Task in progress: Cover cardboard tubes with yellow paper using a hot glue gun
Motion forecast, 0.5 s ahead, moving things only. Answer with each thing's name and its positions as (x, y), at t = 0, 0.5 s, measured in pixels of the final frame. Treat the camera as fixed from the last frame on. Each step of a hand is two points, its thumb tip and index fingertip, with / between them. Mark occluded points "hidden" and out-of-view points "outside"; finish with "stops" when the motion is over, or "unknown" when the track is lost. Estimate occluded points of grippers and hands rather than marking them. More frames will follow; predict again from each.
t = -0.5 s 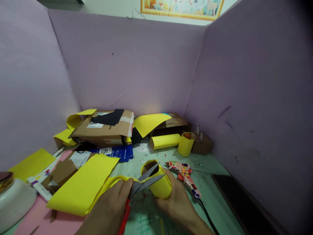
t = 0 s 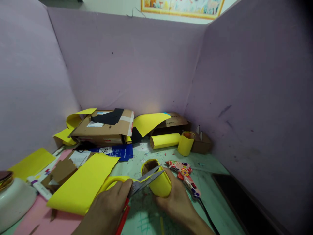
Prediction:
left hand: (124, 197)/(134, 184) (127, 203)/(138, 186)

